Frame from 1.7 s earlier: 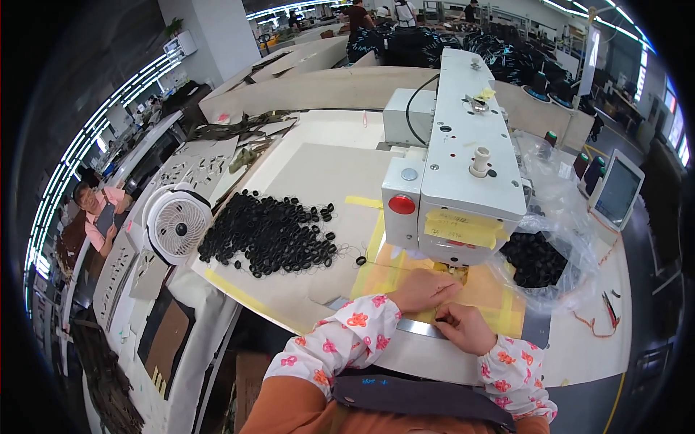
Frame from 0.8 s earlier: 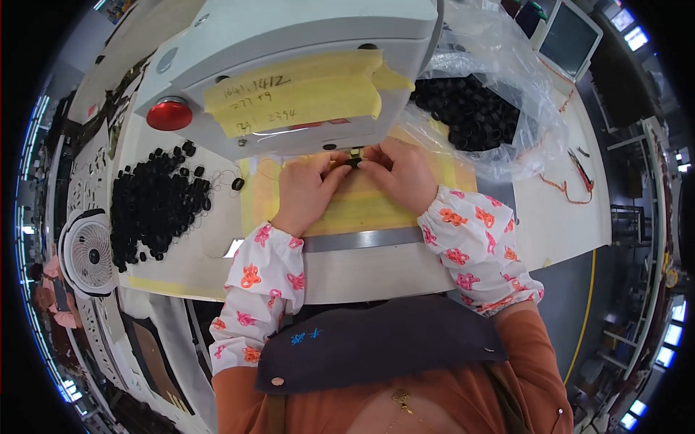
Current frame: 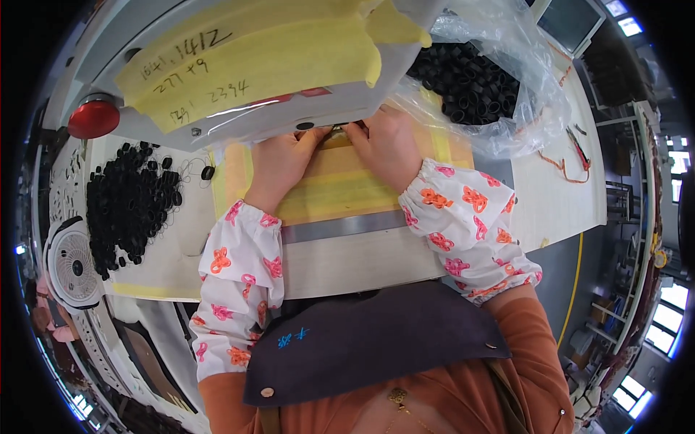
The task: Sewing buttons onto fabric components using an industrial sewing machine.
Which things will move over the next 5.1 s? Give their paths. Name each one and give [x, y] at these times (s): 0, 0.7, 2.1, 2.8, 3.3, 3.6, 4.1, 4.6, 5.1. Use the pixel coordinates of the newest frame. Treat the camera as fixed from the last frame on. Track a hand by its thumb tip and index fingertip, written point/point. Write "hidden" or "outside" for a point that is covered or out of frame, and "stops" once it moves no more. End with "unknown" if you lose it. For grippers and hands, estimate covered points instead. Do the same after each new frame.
small black fabric loop: hidden hidden [250, 147] [204, 184] stops
small black fabric loop: [337, 128] [333, 131] [253, 160] stops
left hand: [327, 125]/[316, 126] [326, 129]/[317, 127] [242, 137]/[239, 150] [334, 119]/[315, 107] [336, 113]/[321, 112] [334, 108]/[325, 108] [318, 109]/[310, 108] [313, 118]/[307, 114] [311, 133]/[308, 123]

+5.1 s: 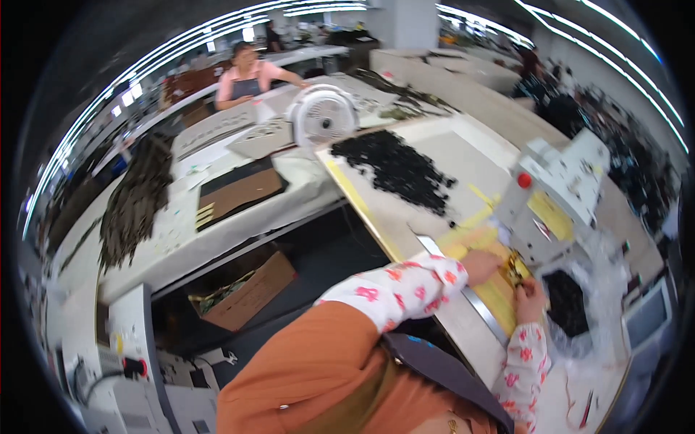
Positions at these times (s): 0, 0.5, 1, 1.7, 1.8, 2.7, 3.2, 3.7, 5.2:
small black fabric loop: [527, 289] [516, 288] [511, 280] [505, 284] [507, 284] [511, 274] [512, 274] [509, 275] [518, 278]
left hand: [494, 270]/[496, 267] [495, 269]/[498, 265] [503, 283]/[499, 279] [501, 291]/[496, 287] [502, 289]/[498, 285] [502, 273]/[500, 268] [505, 274]/[501, 267] [503, 274]/[499, 269] [507, 278]/[506, 279]
right hand: [518, 287]/[522, 281] [512, 294]/[519, 288] [505, 290]/[514, 283] [500, 295]/[507, 291] [501, 293]/[509, 289] [513, 282]/[515, 281] [515, 280]/[517, 282] [512, 282]/[516, 285] [488, 300]/[492, 297]

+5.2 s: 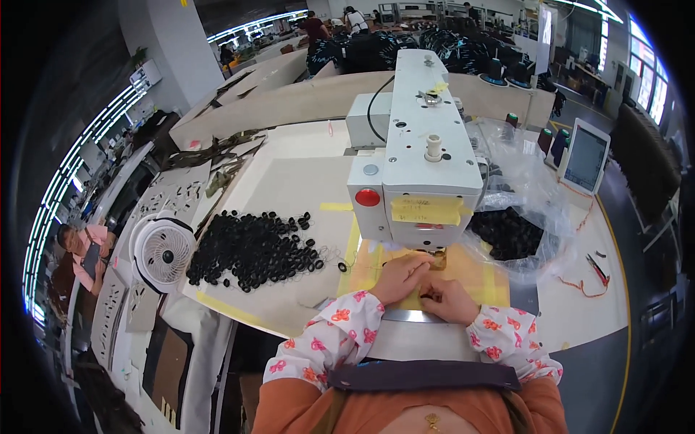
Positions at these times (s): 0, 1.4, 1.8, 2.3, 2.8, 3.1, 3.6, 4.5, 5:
small black fabric loop: [426, 295] [431, 259] [431, 259] [430, 260] [428, 259] [426, 258] [423, 250] [384, 258] [384, 258]
left hand: [427, 265]/[427, 265] [423, 261]/[415, 261] [425, 259]/[416, 257] [422, 259]/[415, 258] [420, 259]/[414, 259] [421, 259]/[412, 259] [419, 257]/[406, 263] [428, 259]/[421, 251] [428, 258]/[425, 254]
right hand: [426, 297]/[428, 291] [436, 259]/[441, 259] [438, 260]/[442, 259] [437, 260]/[442, 258] [435, 259]/[441, 259] [435, 260]/[439, 259] [427, 257]/[435, 256] [480, 223]/[478, 207] [449, 261]/[452, 259]

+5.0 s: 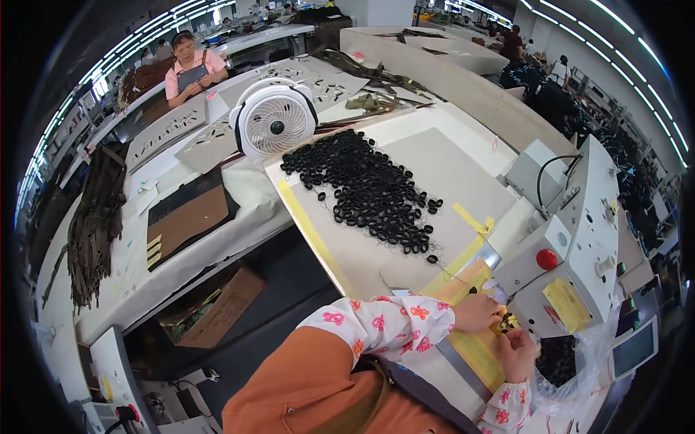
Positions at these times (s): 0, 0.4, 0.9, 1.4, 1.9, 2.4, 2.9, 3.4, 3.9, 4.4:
left hand: [498, 320]/[496, 314] [492, 335]/[495, 327] [497, 334]/[492, 328] [493, 341]/[483, 334] [489, 322]/[488, 325] [490, 330]/[483, 328] [484, 335]/[482, 331] [491, 321]/[488, 313] [493, 317]/[488, 312] [492, 315]/[490, 308]
right hand: [506, 335]/[509, 335] [496, 336]/[497, 337] [499, 338]/[506, 334] [490, 342]/[495, 335] [494, 332]/[505, 327] [491, 336]/[500, 333] [483, 339]/[492, 333] [495, 327]/[501, 324] [503, 326]/[505, 326] [504, 325]/[506, 327]

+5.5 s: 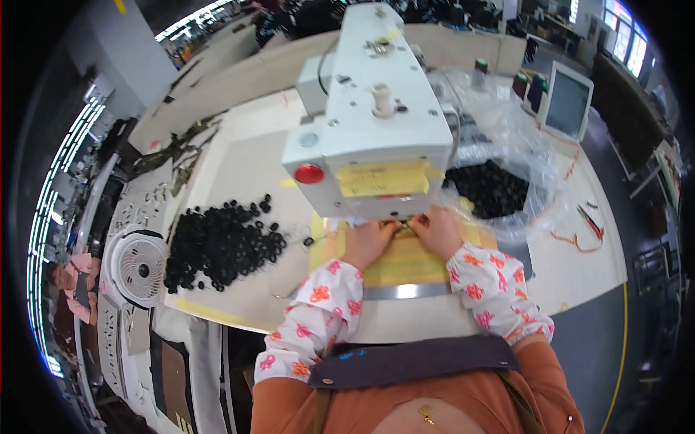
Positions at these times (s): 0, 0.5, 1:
left hand: [397, 222]/[391, 219] [403, 252]/[406, 244] [398, 236]/[397, 233]
right hand: [413, 222]/[418, 221] [407, 231]/[411, 230] [414, 243]/[413, 238]

